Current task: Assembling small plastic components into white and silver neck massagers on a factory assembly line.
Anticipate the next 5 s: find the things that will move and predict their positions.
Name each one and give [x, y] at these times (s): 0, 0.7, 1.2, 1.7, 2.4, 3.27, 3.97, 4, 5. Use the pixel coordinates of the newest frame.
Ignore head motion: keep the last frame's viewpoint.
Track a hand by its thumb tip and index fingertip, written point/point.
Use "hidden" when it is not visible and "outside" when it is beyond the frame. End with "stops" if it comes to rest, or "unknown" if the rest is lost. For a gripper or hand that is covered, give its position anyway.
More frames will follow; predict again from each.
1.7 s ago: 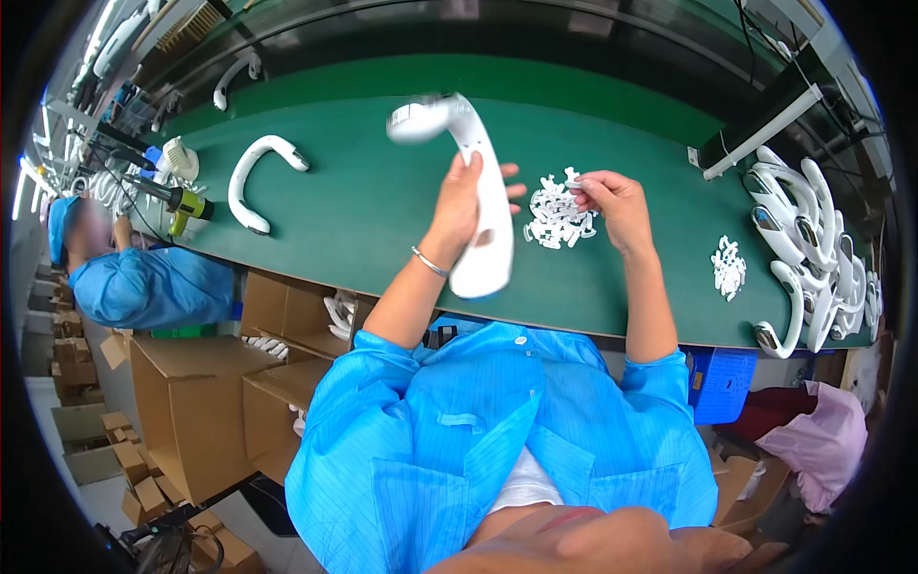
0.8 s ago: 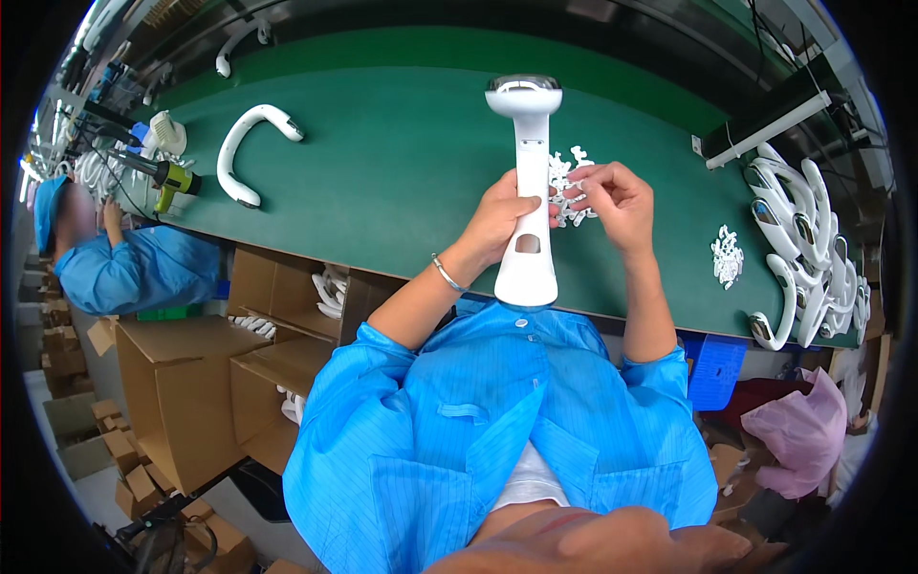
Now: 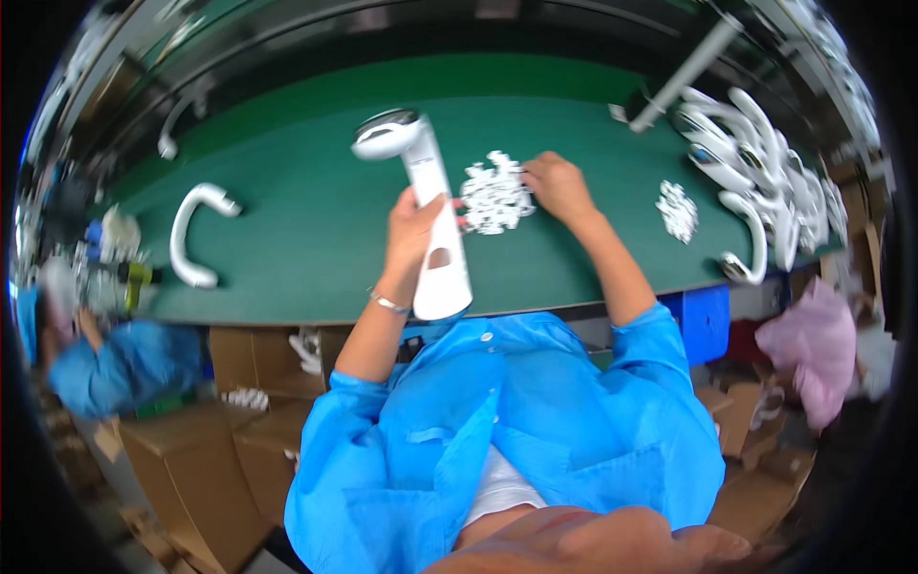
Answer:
white and silver neck massager: [426, 172] [612, 177] [628, 181] [627, 194] [614, 201] [617, 201] [625, 205] [626, 205] [637, 210]
small white plastic cap: hidden hidden [672, 178] [632, 203] [621, 199] [620, 197] hidden hidden hidden
left hand: [442, 193]/[441, 186] [607, 198]/[605, 191] [623, 190]/[619, 195] [620, 202]/[618, 185] [617, 198]/[614, 188] [614, 209]/[614, 190] [621, 217]/[621, 196] [621, 217]/[622, 197] [627, 191]/[626, 190]
right hand: [526, 179]/[530, 171] [665, 190]/[664, 184] [677, 183]/[674, 179] [643, 204]/[637, 196] [622, 221]/[617, 203] [630, 202]/[628, 195] [626, 220]/[626, 213] [626, 221]/[626, 214] [647, 234]/[624, 215]

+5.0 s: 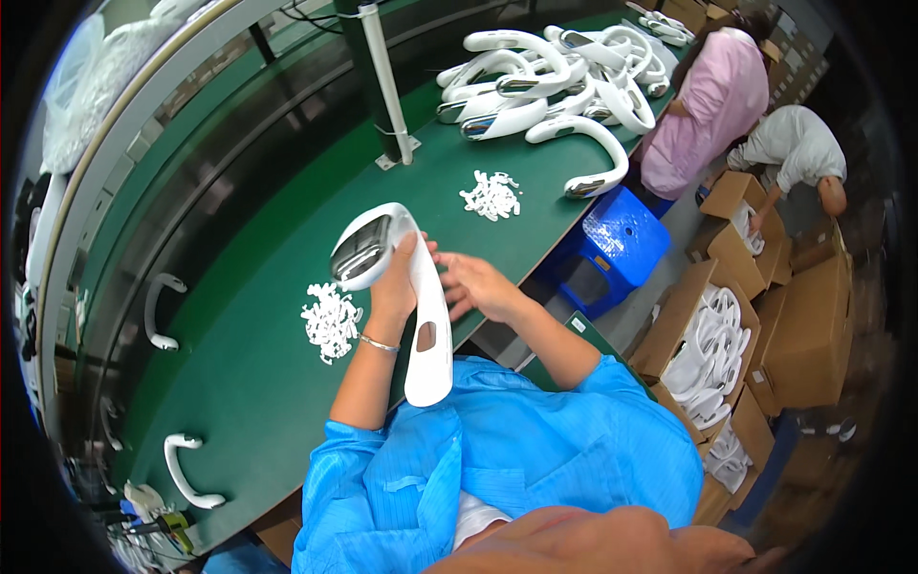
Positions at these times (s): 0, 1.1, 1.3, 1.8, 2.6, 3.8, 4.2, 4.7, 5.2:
white and silver neck massager: [416, 251] [621, 155] [624, 157] [630, 157] [611, 121] [586, 105] stops
white and silver neck massager: [152, 298] [152, 298] [152, 298] [152, 298] [152, 298] [198, 227] [212, 214] [233, 237] [278, 289]
small white plastic cap: hidden hidden hidden hidden hidden hidden hidden [471, 164] [418, 196]
left hand: [410, 234]/[413, 231] [388, 239]/[387, 230] [374, 244]/[374, 235] [293, 276]/[294, 267] [251, 307]/[253, 299] [203, 240]/[187, 233] [227, 211]/[221, 210] [256, 211]/[266, 210] [309, 237]/[317, 232]
right hand: [454, 253]/[436, 247] [628, 149]/[627, 156] [637, 153]/[627, 153] [648, 169]/[628, 158] [609, 137]/[625, 130] [528, 163]/[524, 153] [490, 178]/[490, 171] [469, 155]/[466, 150] [421, 182]/[414, 182]

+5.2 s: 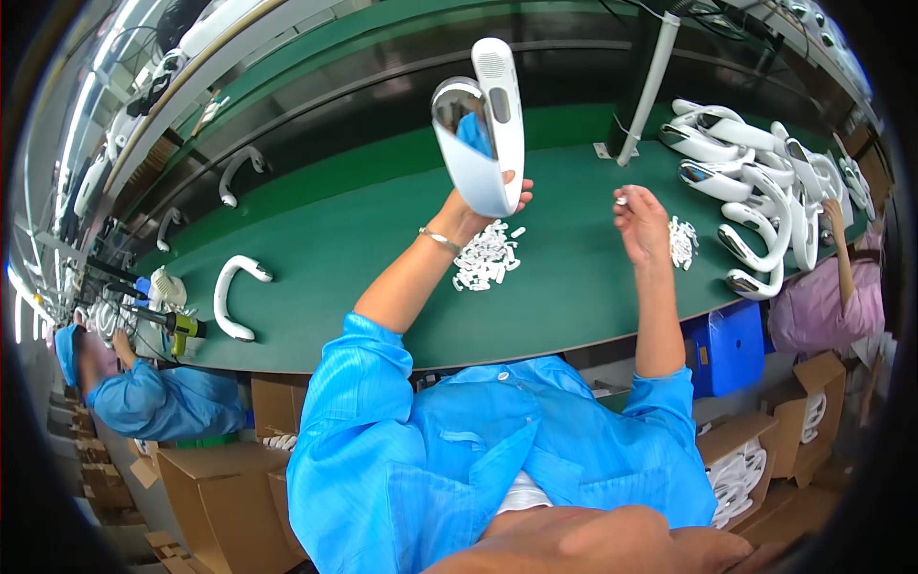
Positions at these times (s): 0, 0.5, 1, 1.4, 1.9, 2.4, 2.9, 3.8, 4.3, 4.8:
white and silver neck massager: [499, 204] [545, 224] [539, 231] [535, 235] [531, 238] [530, 234] [525, 238] [486, 233] [386, 235] [438, 215]
small white plastic cap: [621, 201] [561, 222] [564, 230] [572, 235] [554, 237] hidden hidden hidden hidden hidden
left hand: [513, 173]/[517, 173] [558, 228]/[554, 208] [560, 232]/[558, 213] [560, 237]/[558, 217] [557, 245]/[557, 221] [560, 252]/[560, 225] [562, 259]/[560, 229] [525, 259]/[532, 252] [464, 253]/[463, 232] [501, 242]/[498, 220]
right hand: [631, 191]/[624, 186] [575, 223]/[570, 215] [573, 239]/[569, 233] [576, 242]/[571, 230] [563, 242]/[564, 236] [575, 250]/[579, 224] [573, 254]/[574, 230] [537, 219]/[534, 201] [510, 224]/[508, 221] [524, 224]/[517, 219]

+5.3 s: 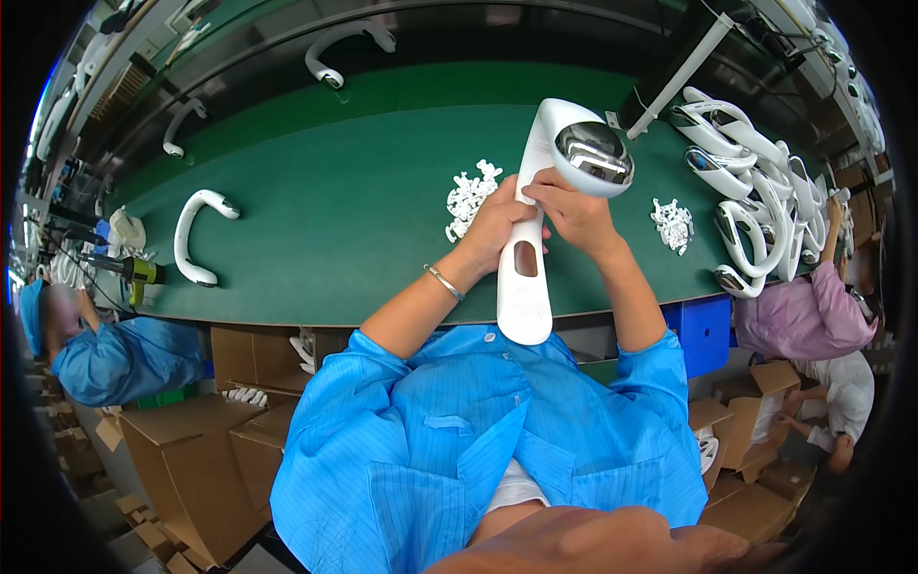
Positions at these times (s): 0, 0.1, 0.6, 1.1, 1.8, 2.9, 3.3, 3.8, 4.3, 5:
white and silver neck massager: [535, 155] [533, 158] [536, 145] [557, 142] [571, 206] [699, 112] [836, 205] [827, 213] [807, 213] hidden
white and silver neck massager: [333, 34] [333, 34] [333, 34] [333, 34] [333, 34] [333, 34] [333, 34] [489, 8] [511, 3] [599, 82]
left hand: [534, 209]/[542, 184] [533, 208]/[540, 184] [536, 212]/[541, 179] [548, 203]/[549, 186] [568, 223]/[567, 194] [669, 172]/[662, 152] [475, 45]/[468, 39] [434, 36]/[415, 27] [454, 43]/[451, 41] [515, 115]/[520, 115]
right hand: [545, 196]/[531, 188] [547, 202]/[532, 194] [553, 214]/[546, 200] [555, 202]/[553, 189] [580, 225]/[578, 182] [693, 230]/[676, 215] [822, 196]/[812, 198] [824, 202]/[810, 219] [816, 215]/[802, 228] [675, 205]/[670, 197]

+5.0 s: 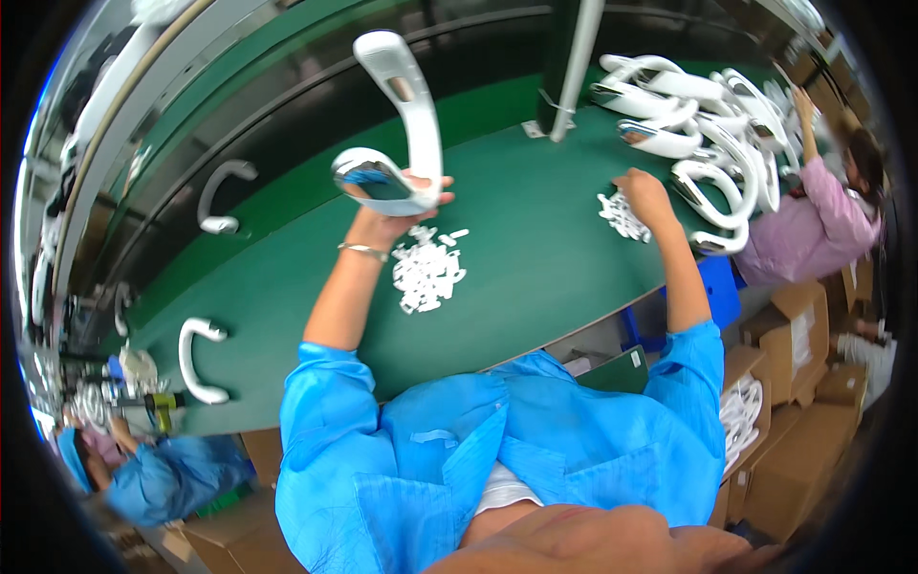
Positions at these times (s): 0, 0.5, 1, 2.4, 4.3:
white and silver neck massager: [426, 169] [448, 149] [477, 192] [500, 194] [503, 231]
small white plastic cap: hidden [593, 181] hidden [506, 232] hidden
left hand: [425, 174]/[433, 169] [451, 185]/[453, 175] [482, 221]/[475, 189] [496, 224]/[495, 212] [472, 228]/[498, 227]
right hand: [628, 189]/[621, 183] [599, 183]/[593, 171] [523, 229]/[522, 221] [521, 243]/[511, 225] [494, 230]/[486, 219]

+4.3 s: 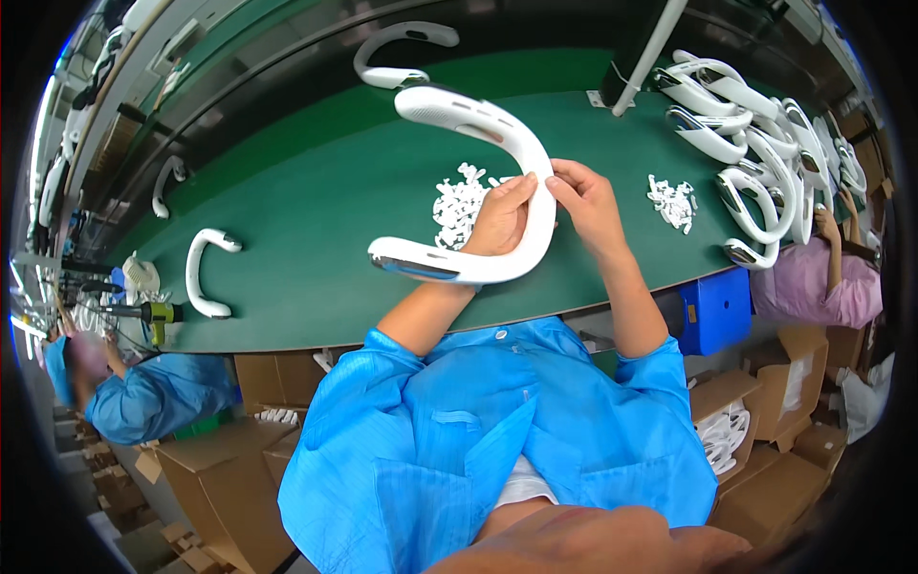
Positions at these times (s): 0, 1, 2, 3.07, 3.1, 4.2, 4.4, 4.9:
white and silver neck massager: [541, 194] [424, 165] [494, 136] [517, 110] [524, 100] [785, 131] [786, 136] [731, 122]
white and silver neck massager: [373, 43] [373, 43] [373, 43] [373, 43] [373, 43] [521, 15] [473, 27] [280, 166]
left hand: [525, 173]/[550, 178] [434, 203]/[440, 196] [507, 196]/[505, 161] [521, 151]/[525, 136] [524, 141]/[527, 126] [508, 35]/[499, 33] [467, 41]/[464, 42] [286, 175]/[285, 175]
right hand: [548, 179]/[540, 168] [520, 181]/[513, 169] [523, 177]/[519, 172] [557, 189]/[545, 179] [571, 185]/[555, 173] [772, 159]/[785, 160] [775, 169]/[794, 170] [743, 166]/[764, 165]

